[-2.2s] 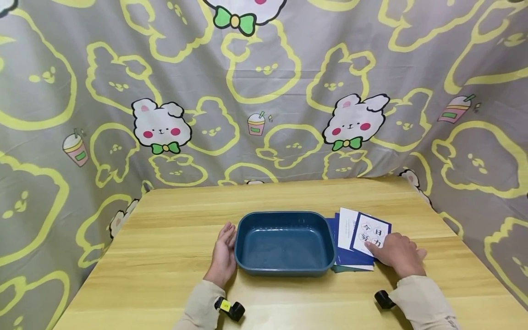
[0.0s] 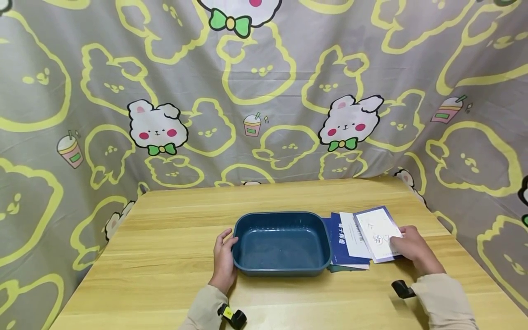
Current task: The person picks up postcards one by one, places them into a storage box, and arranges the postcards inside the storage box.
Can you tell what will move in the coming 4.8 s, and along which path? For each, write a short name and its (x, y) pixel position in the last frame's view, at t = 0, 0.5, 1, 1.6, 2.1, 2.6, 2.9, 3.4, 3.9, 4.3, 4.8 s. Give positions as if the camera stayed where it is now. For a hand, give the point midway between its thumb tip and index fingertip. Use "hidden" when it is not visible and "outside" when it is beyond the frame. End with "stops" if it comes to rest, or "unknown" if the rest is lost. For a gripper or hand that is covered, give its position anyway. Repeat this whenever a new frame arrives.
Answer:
white postcard with blue border: (377, 234) (380, 227) (377, 218) (368, 204) (359, 203) (344, 205) (338, 206) (328, 209) (318, 211) (311, 215) (303, 217)

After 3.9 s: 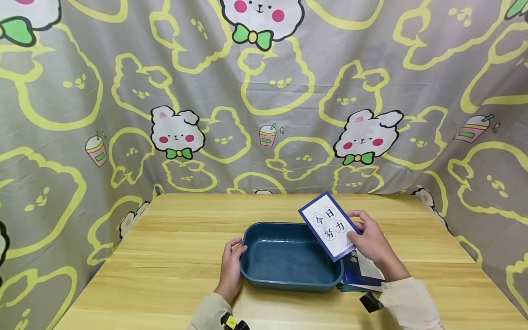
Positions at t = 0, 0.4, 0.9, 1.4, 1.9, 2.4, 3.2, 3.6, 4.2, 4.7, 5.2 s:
white postcard with blue border: (330, 225) (322, 229) (314, 230) (307, 236) (299, 242) (291, 255) (290, 258) stops
right hand: (349, 224) (342, 227) (331, 228) (323, 232) (315, 236) (302, 246) (298, 251) (298, 253) (299, 245) (318, 232) (340, 224)

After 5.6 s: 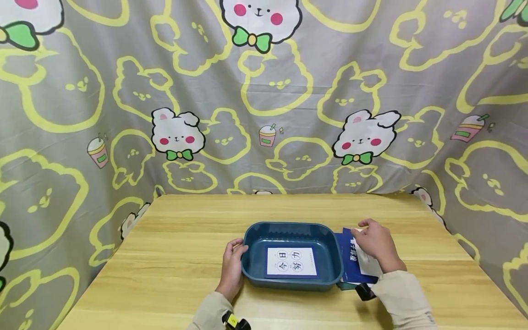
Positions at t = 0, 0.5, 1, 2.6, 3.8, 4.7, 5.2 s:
white postcard with gray text: (370, 260) (375, 254) (377, 254) hidden (369, 235) (371, 227) (368, 222)
right hand: (359, 230) (383, 252) (386, 260) unknown

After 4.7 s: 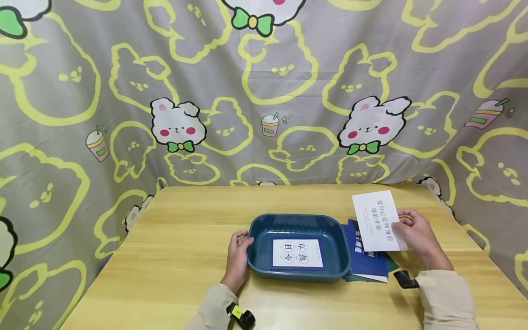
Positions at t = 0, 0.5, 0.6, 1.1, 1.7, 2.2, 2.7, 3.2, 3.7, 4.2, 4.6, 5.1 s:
white postcard with gray text: (380, 221) (379, 219) (379, 219) (377, 218) (375, 215) (371, 215) (369, 214) (367, 213) (363, 206) (359, 206) stops
right hand: (397, 218) (396, 218) (395, 218) (394, 215) (393, 211) (392, 208) (389, 206) (387, 205) (384, 198) stops

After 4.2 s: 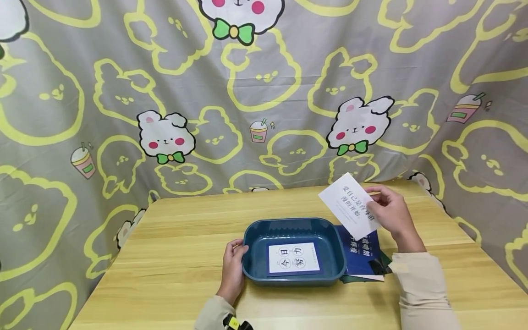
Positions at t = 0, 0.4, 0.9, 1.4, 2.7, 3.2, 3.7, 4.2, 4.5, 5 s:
white postcard with gray text: (351, 206) (352, 206) (352, 209) (349, 211) (324, 222) (316, 226) (307, 233) (302, 237) (299, 242) (297, 247)
right hand: (370, 196) (371, 197) (371, 197) (367, 197) (339, 206) (330, 211) (320, 217) (314, 224) (310, 228) (306, 236)

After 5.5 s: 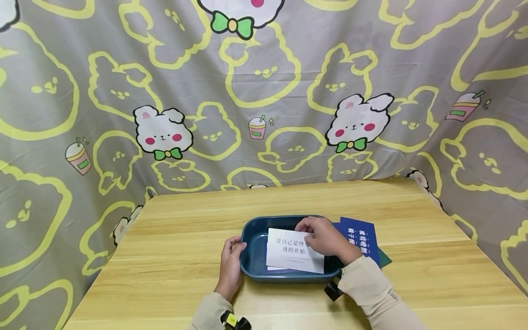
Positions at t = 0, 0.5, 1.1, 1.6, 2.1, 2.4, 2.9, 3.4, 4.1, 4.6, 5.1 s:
dark blue postcard with white text: (359, 240) (359, 240) (359, 240) (359, 240) (359, 240) (359, 240) (359, 240) (362, 247) (359, 246) (364, 237) (364, 230)
right hand: (302, 236) (304, 240) (302, 238) (303, 231) (320, 216) (331, 215) (351, 220) (367, 231) (369, 239) (366, 232) (370, 222)

